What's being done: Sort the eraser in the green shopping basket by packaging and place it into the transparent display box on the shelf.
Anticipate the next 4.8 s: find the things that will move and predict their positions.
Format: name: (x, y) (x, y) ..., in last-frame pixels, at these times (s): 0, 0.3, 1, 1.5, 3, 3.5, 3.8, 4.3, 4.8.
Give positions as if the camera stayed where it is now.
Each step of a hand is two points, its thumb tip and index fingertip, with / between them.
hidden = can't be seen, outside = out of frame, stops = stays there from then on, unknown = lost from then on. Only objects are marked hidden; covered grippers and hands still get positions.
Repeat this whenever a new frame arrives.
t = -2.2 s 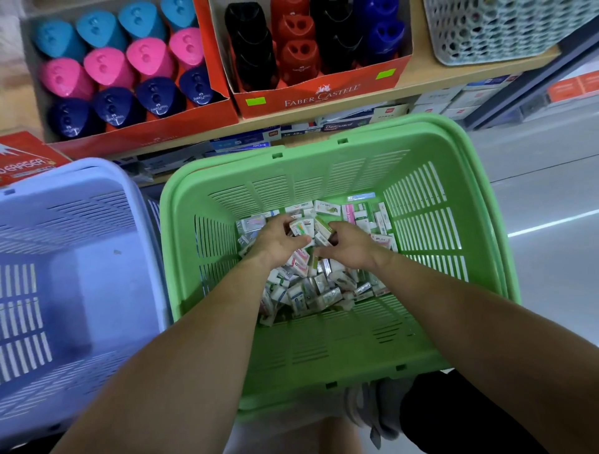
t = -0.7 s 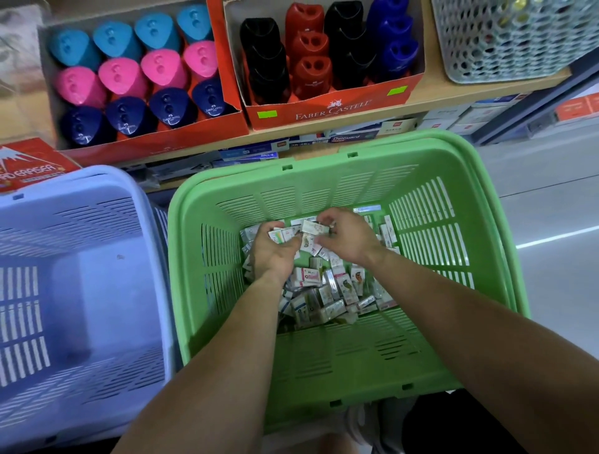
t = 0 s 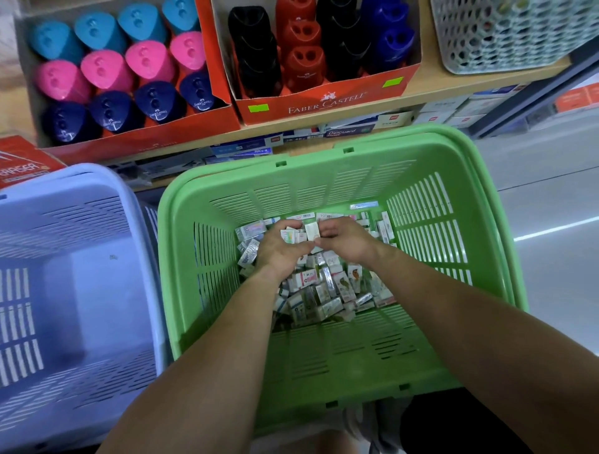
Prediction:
handful of small wrapped erasers: (293, 236) (295, 231) (109, 232) hidden outside outside outside hidden outside
white eraser with pale green sleeve: (313, 230) (317, 220) (244, 202) hidden outside outside stops
left hand: (316, 240)/(303, 224) (321, 235)/(305, 220) (205, 264)/(158, 211) unknown
right hand: (314, 241)/(311, 231) (319, 231)/(314, 223) (242, 235)/(204, 151) unknown

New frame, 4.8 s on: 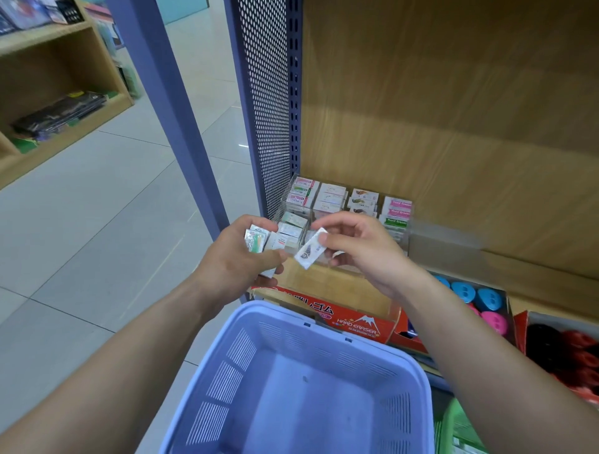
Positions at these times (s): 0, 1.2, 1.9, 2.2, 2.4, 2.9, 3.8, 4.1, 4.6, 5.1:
handful of small wrapped erasers: (262, 242) (316, 264) (332, 254) (326, 243) (323, 244) (320, 259) (328, 257) (333, 249) (330, 253) (322, 257)
white eraser with brown picture: (312, 248) (383, 252) hidden hidden hidden (385, 258) stops
white eraser with green picture: hidden hidden (352, 261) (366, 257) (363, 260) (389, 242) (386, 248) stops
white eraser with reddish picture: hidden hidden hidden hidden hidden hidden hidden (378, 253) (375, 263) (415, 247)
left hand: (288, 253)/(279, 232) (326, 278)/(328, 259) (360, 280)/(354, 244) (348, 267)/(348, 236) (344, 267)/(342, 236) (334, 274)/(326, 254) (340, 278)/(337, 258) (357, 271)/(353, 246) (346, 270)/(347, 255) (332, 273)/(336, 253)
right hand: (319, 240)/(312, 230) (389, 251)/(384, 252) (358, 259)/(355, 250) (381, 261)/(381, 252) (374, 260)/(372, 251) (396, 236)/(395, 234) (394, 245)/(385, 234) (356, 255)/(352, 241) (367, 264)/(365, 257) (407, 247)/(409, 238)

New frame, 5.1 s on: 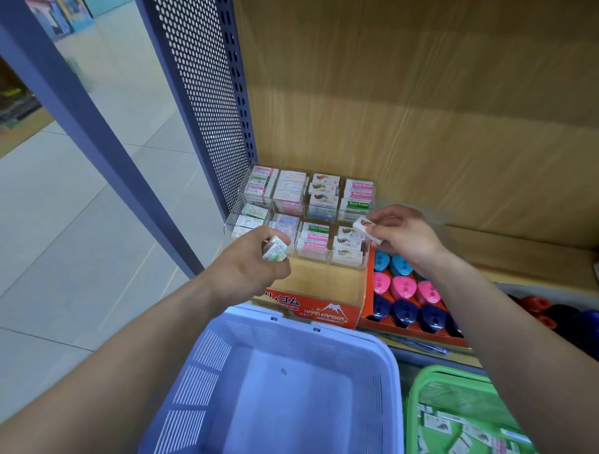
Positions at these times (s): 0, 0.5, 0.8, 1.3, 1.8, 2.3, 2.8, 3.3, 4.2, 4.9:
handful of small wrapped erasers: (275, 249) (281, 250) (286, 250) (300, 245) hidden hidden hidden hidden hidden hidden
white eraser with reddish picture: (367, 230) (346, 244) (350, 239) stops
white eraser with green band: hidden hidden hidden hidden (325, 251) (325, 218) (284, 216) stops
white eraser with green band: hidden hidden hidden hidden (295, 239) (239, 250) (238, 248) (245, 245) (274, 228) (294, 222)
left hand: (287, 265)/(290, 244) (295, 263)/(296, 244) (301, 268)/(296, 252) (321, 270)/(315, 252) (307, 257)/(309, 239) (241, 267)/(250, 254) (242, 264)/(250, 255) (252, 262)/(261, 251) (279, 239)/(270, 229) (248, 254)/(242, 229)
right hand: (368, 229)/(370, 221) (350, 239)/(346, 236) (348, 241)/(341, 239) (314, 249)/(317, 242) (327, 249)/(325, 243) (333, 216)/(333, 211) (287, 209)/(286, 210) (292, 221)/(285, 211) (286, 239)/(284, 224) (305, 219)/(302, 215)

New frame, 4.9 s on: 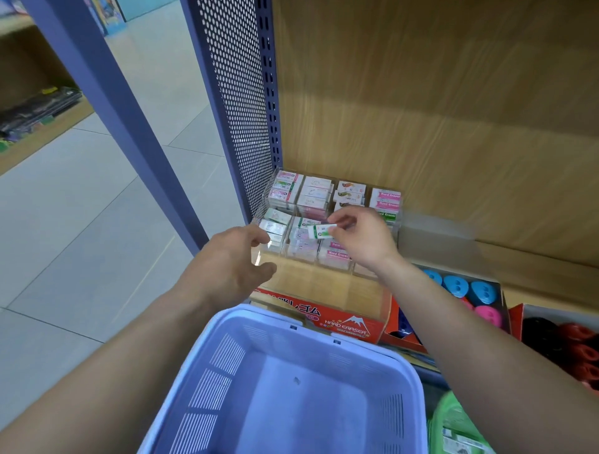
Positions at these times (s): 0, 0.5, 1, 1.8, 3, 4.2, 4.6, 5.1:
white eraser with green band: (323, 231) (303, 242) stops
left hand: (274, 261)/(269, 235) (285, 258)/(279, 239) (431, 376)/(420, 343) outside outside outside/(466, 445) outside/(455, 439) outside/(450, 437)
right hand: (331, 227)/(328, 223) (309, 240)/(306, 236) (506, 397)/(499, 370) outside outside outside outside outside

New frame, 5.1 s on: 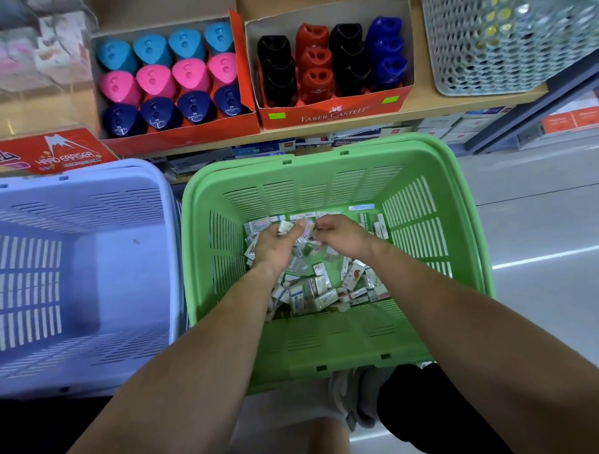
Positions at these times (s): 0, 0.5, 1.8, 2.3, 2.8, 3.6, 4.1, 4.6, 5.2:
handful of erasers in clear wrappers: (296, 229) (303, 225) outside outside outside outside outside outside outside
white eraser with dark picture: hidden hidden outside outside (27, 21) (31, 19) stops
left hand: (303, 216)/(277, 219) (322, 215)/(286, 210) outside outside outside outside outside outside outside
right hand: (312, 235)/(308, 237) (325, 239)/(322, 230) outside outside (19, 16)/(18, 12) outside outside outside outside

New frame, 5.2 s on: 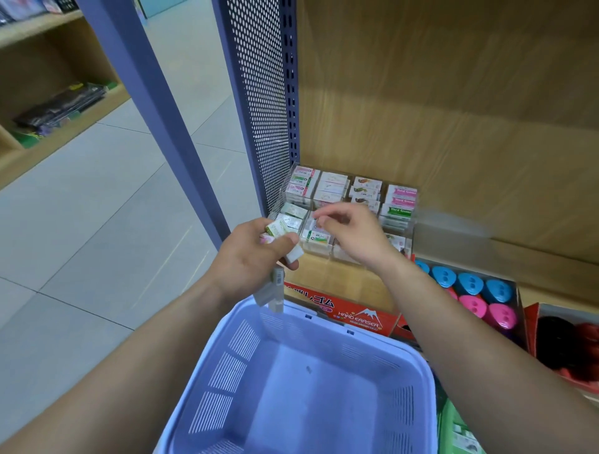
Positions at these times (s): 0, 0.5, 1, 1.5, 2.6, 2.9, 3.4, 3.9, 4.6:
handful of erasers in clear wrappers: (275, 240) (293, 251) (296, 251) (249, 252) (248, 224) (265, 222) (297, 244) (286, 250) (275, 240)
white eraser with yellow-green print: (285, 241) (340, 239) (368, 256) (328, 241) (288, 223) stops
pastel blue-green wrapped eraser: hidden hidden hidden hidden (266, 259) (285, 258) (344, 262) (377, 251) (323, 217)
left hand: (295, 230)/(295, 241) (334, 238)/(321, 246) (324, 269)/(319, 256) (275, 263)/(267, 253) (277, 226)/(266, 221) (311, 220)/(293, 219) (330, 257)/(317, 248) (308, 261)/(304, 253) (296, 246)/(292, 241)
right hand: (321, 218)/(312, 215) (337, 251)/(329, 217) (357, 256)/(367, 238) (339, 246)/(331, 234) (281, 250)/(270, 252) (295, 264)/(292, 246) (346, 277)/(334, 227) (382, 255)/(383, 242) (331, 211)/(327, 209)

